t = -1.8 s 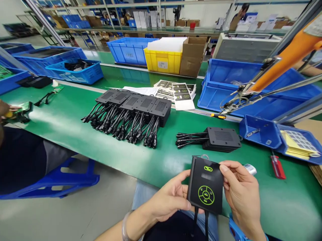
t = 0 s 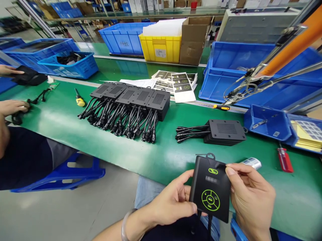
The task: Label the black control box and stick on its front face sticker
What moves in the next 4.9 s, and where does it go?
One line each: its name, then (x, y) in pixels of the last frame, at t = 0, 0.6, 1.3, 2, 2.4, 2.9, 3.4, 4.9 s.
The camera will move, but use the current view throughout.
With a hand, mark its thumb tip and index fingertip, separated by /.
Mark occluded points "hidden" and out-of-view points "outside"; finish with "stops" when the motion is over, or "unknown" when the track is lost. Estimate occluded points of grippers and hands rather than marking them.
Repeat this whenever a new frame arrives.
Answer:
black control box with green-marked face sticker: (211, 188) (211, 187) (210, 185) (201, 170) (201, 170) (200, 173) (201, 175) (196, 175)
left hand: (204, 212)/(206, 174) (205, 211)/(205, 175) (204, 209)/(205, 170) (195, 184)/(195, 160) (192, 181)/(194, 158) (192, 185)/(194, 158) (192, 188)/(196, 160) (197, 192)/(189, 156)
right hand: (226, 168)/(229, 167) (225, 167)/(228, 166) (223, 166)/(225, 164) (201, 182)/(213, 155) (204, 208)/(212, 159) (217, 194)/(212, 162) (220, 184)/(213, 166) (206, 190)/(210, 167)

